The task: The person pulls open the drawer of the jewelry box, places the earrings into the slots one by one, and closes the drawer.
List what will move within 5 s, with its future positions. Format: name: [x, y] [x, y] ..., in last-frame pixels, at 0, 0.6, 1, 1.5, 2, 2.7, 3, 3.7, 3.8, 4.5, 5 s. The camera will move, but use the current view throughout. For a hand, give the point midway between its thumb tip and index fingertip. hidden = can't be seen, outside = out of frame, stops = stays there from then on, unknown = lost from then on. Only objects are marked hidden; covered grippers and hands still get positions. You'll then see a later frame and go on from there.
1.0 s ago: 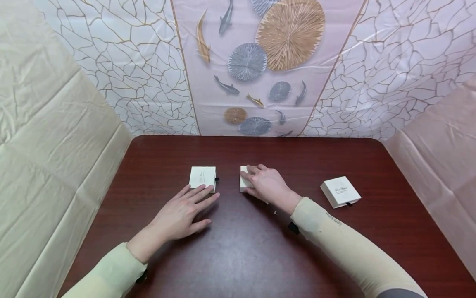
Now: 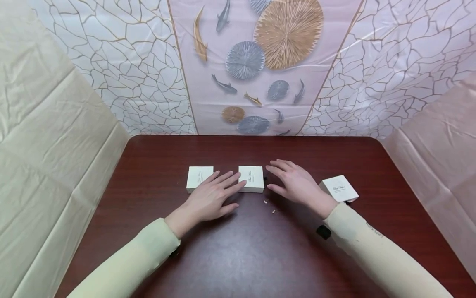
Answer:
left hand: [247, 193] [261, 187] stops

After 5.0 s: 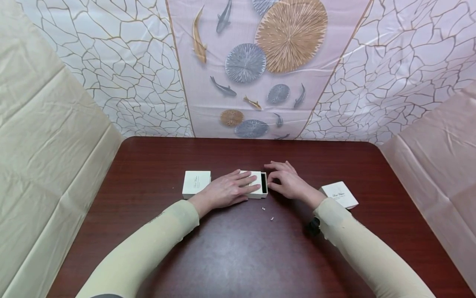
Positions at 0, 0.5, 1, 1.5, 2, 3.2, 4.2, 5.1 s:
right hand: [274, 185] [278, 186] [281, 186] [283, 186] [286, 186] [281, 211] [268, 217] [265, 216]

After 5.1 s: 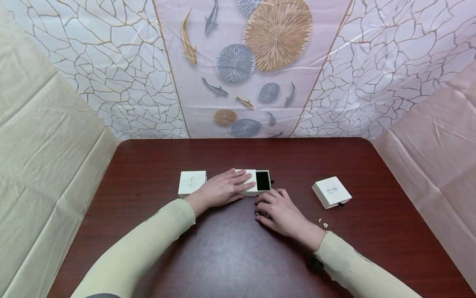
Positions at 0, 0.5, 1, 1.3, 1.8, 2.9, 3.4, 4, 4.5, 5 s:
small stud earring: hidden [257, 208] [256, 208] [258, 206] [265, 189] [263, 179] stops
right hand: [261, 213] [260, 214] [261, 213] [262, 210] [269, 190] [268, 179] [266, 177] stops

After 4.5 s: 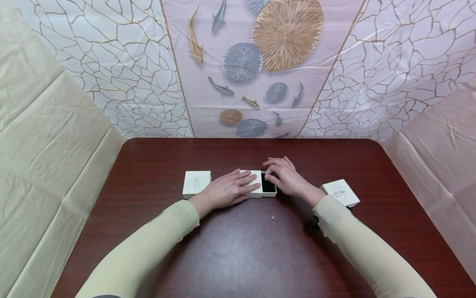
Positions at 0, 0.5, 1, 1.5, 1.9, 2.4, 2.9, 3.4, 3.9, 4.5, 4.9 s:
right hand: [271, 178] [271, 177] [272, 177] [279, 181] [283, 194] [284, 208] [280, 218] stops

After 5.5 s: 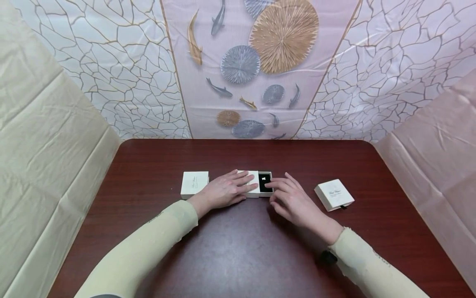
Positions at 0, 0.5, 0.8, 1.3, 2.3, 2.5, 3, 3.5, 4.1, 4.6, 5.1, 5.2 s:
small stud earring: [271, 202] [270, 190] [268, 185] stops
right hand: [276, 202] [276, 190] [274, 186] [271, 184] [271, 185] [270, 184] [271, 181] [280, 178] [279, 182] stops

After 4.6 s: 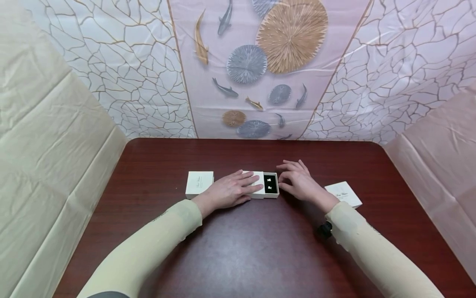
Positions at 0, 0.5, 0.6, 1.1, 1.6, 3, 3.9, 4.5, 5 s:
right hand: [284, 185] [284, 185] [284, 185] [278, 185] [272, 185] [275, 184] [313, 188] [334, 194] [335, 196]

